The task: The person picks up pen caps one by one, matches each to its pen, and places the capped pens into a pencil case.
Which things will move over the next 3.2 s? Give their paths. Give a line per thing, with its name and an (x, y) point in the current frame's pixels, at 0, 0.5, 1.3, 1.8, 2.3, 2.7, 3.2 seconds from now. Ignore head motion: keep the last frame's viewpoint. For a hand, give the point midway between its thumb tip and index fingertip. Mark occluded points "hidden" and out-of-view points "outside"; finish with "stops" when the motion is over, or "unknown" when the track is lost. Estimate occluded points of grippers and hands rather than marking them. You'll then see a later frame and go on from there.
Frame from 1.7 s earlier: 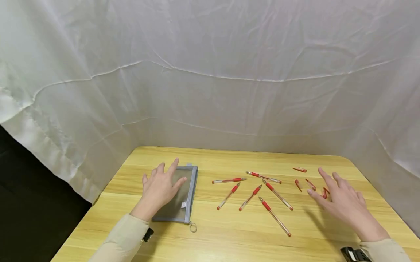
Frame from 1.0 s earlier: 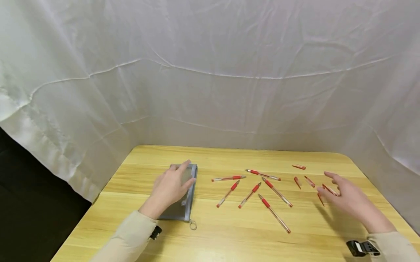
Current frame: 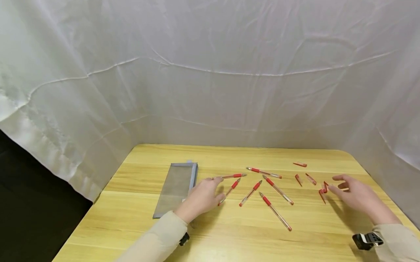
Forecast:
left hand: (225, 188) (233, 188) (234, 192) (234, 192) (230, 194) stops

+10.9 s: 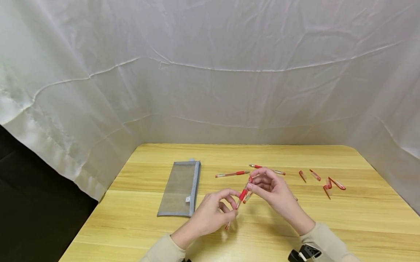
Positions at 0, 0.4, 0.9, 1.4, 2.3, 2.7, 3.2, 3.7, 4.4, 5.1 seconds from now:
red gel pen: (238, 205) (238, 204) (239, 202) (240, 204) (237, 202) (232, 202) (225, 203) (221, 208) stops
red pen cap: (249, 182) (248, 181) (245, 181) (246, 181) (241, 179) (236, 179) (228, 182) (223, 189) stops
left hand: (241, 206) (243, 204) (245, 202) (244, 202) (241, 200) (237, 198) (229, 198) (225, 201) stops
right hand: (250, 181) (248, 180) (246, 181) (246, 182) (246, 179) (253, 177) (262, 176) (270, 173) (282, 170) (288, 169)

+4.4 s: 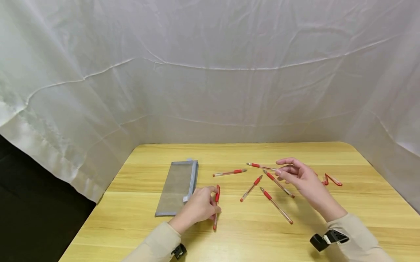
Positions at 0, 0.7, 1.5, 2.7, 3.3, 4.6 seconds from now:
left hand: (221, 202) (221, 201) (223, 204) (226, 178) (225, 171) (230, 172)
right hand: (278, 167) (284, 167) (286, 167) (298, 165) (313, 165) (314, 165)

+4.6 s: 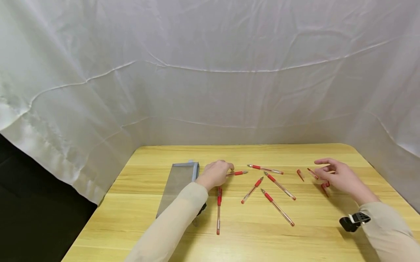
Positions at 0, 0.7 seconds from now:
right hand: (315, 166) (302, 168)

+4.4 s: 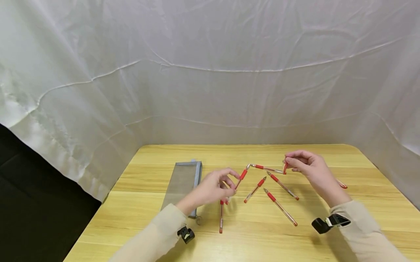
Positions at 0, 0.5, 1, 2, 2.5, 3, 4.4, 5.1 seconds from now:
red gel pen: hidden (247, 195) (250, 196) (248, 192) (248, 192) (246, 195) (243, 198) (236, 198)
red pen cap: hidden (276, 166) (266, 170) (257, 171) (256, 171) (254, 174) (251, 177) (241, 177)

